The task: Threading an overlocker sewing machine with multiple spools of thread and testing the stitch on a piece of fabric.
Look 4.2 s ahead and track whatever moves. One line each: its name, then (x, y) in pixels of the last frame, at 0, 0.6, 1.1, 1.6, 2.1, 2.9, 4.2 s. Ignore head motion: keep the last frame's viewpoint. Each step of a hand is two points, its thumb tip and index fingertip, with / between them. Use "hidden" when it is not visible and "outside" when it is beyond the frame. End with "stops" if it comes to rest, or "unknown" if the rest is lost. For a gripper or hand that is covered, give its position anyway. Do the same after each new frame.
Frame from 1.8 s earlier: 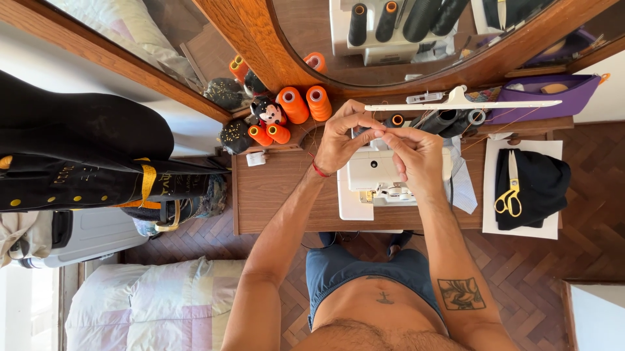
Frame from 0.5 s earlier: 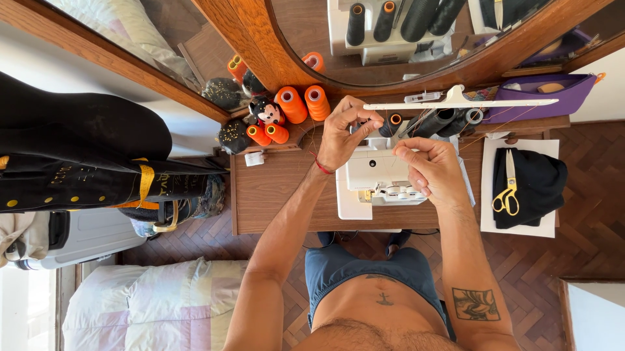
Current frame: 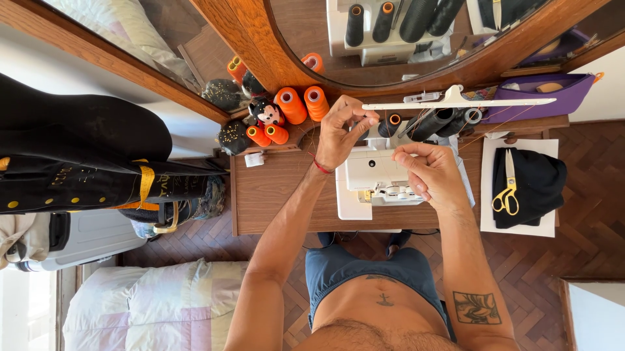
orange thread strand: (387, 139) (420, 155) (419, 153) (407, 146) (412, 150) (411, 143) (406, 147)
left hand: (375, 119)/(376, 116) (425, 192)/(418, 145) (409, 160)/(415, 150) (400, 149)/(400, 147) (399, 150)/(403, 145) (401, 154)/(398, 146) (400, 148)/(404, 142)
right hand: (401, 157)/(395, 152) (418, 168)/(408, 156) (425, 159)/(421, 156) (413, 173)/(413, 134) (421, 152)/(422, 148) (427, 131)/(427, 136) (409, 149)/(407, 147)

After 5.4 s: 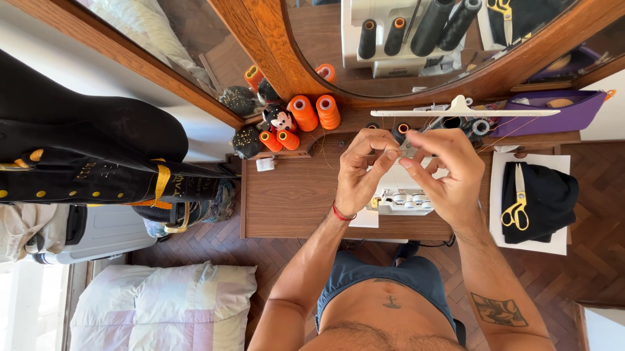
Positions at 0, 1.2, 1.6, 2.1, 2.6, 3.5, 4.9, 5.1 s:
orange thread strand: (400, 155) (403, 153) (409, 153) (409, 156) (405, 155) (421, 147) stops
left hand: (393, 149)/(399, 150) (404, 156)/(400, 156) (408, 159)/(409, 148) (397, 150)/(401, 152) (403, 152)/(403, 154) (407, 150)/(409, 146) (423, 152)/(424, 143) (417, 149)/(418, 147)
right hand: (405, 154)/(410, 133) (410, 151)/(405, 151) (415, 151)/(410, 153) (416, 157)/(421, 150) (409, 154)/(409, 150) (456, 131)/(451, 134) (462, 139)/(456, 143) (493, 147)/(476, 139)

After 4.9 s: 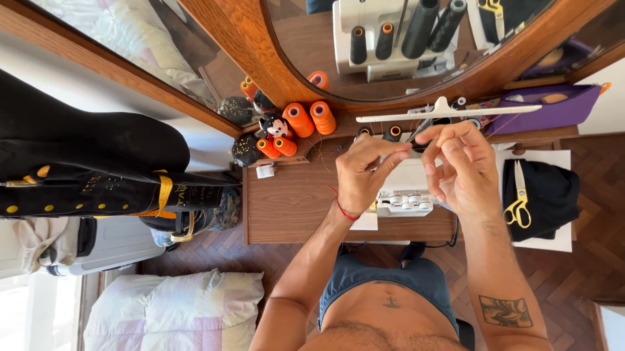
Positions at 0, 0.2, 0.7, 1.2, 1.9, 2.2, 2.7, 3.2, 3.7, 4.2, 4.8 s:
gold-handled scissors: (520, 197) (520, 197) (520, 197) (522, 198) (535, 196) (553, 191) (434, 213) (423, 195) (431, 192) (576, 202) outside
orange thread strand: (413, 146) (409, 147) (404, 149) (401, 152) (404, 142) (411, 141) (417, 147) (419, 155) (418, 154) (411, 154) (383, 164)
left hand: (410, 155)/(410, 145) (403, 152)/(404, 150) (401, 151)/(401, 147) (398, 153)/(398, 150) (401, 144)/(401, 141) (408, 143)/(406, 139) (414, 147)/(413, 145) (415, 159)/(417, 157) (411, 156)/(415, 157) (407, 158)/(409, 153) (384, 164)/(379, 161)
right hand: (447, 140)/(442, 145) (477, 148)/(461, 140) (508, 212)/(515, 208) (508, 219)/(524, 214) (510, 207)/(529, 210) (514, 205)/(518, 197) (422, 251)/(404, 247) (405, 233)/(398, 223) (406, 233)/(408, 228) (521, 213)/(516, 234) outside/(585, 238)

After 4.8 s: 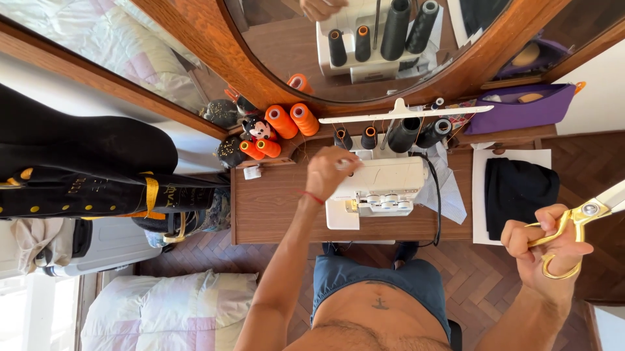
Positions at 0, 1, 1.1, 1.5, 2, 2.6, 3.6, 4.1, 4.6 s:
gold-handled scissors: (589, 211) (542, 190) (515, 194) (475, 197) (457, 198) (459, 197) (458, 196) (458, 196) (466, 192)
left hand: (361, 164)/(356, 161) (274, 177)/(272, 179) (252, 185)/(255, 175) (310, 160)/(308, 160) (345, 106)/(353, 96) (367, 135)/(376, 117) (356, 134)/(362, 124) (359, 133)/(365, 120) (358, 119)/(360, 112)
right hand: (589, 254)/(546, 232) (507, 205)/(507, 211) (490, 214)/(493, 216) (458, 206)/(474, 212) (450, 210)/(460, 209) (450, 209)/(461, 207) (450, 207)/(460, 206) (449, 207)/(459, 206) (455, 204)/(462, 204)

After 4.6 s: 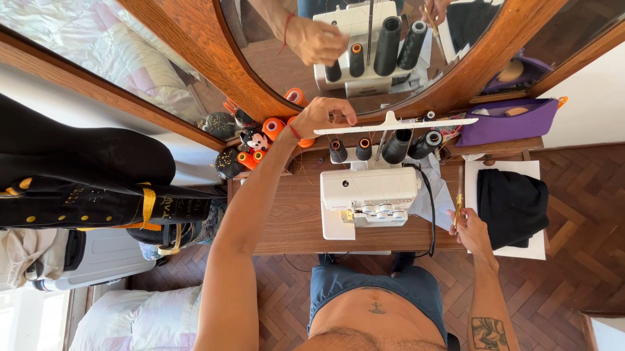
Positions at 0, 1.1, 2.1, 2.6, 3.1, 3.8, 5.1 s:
gold-handled scissors: (459, 201) (392, 202) (386, 192) (384, 190) (393, 190) (509, 233) (468, 205)
left hand: (352, 130)/(354, 123) (378, 149)/(379, 144) (374, 156)/(380, 151) (373, 158)/(378, 154) (372, 155)/(376, 150) (321, 123)/(321, 125) (327, 156)/(322, 147)
right hand: (449, 213)/(455, 213) (397, 219)/(384, 232) (384, 213)/(381, 224) (384, 211)/(377, 223) (388, 213)/(389, 225) (507, 272)/(476, 259) (458, 222)/(471, 219)

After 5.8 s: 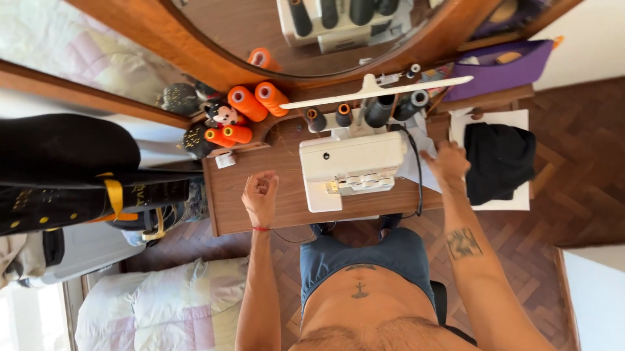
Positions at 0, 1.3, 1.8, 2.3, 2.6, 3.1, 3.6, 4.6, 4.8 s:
pale striped fabric scrap: (419, 156) (409, 251) (384, 241) (290, 257) (298, 232) (322, 227) (322, 228) (321, 233) (324, 228)
left hand: (274, 178)/(272, 174) (412, 201)/(431, 213) (384, 281)/(396, 277) (291, 250)/(285, 215) (289, 226)/(283, 216) (311, 198)/(310, 203) (321, 196)/(321, 196) (296, 178)/(301, 161) (293, 162)/(318, 144)
right hand: (420, 154)/(437, 149) (409, 293)/(408, 271) (393, 219)/(387, 215) (310, 258)/(296, 251) (310, 236)/(300, 226) (329, 245)/(333, 246) (326, 257)/(325, 253) (331, 217)/(330, 206) (333, 213)/(332, 204)

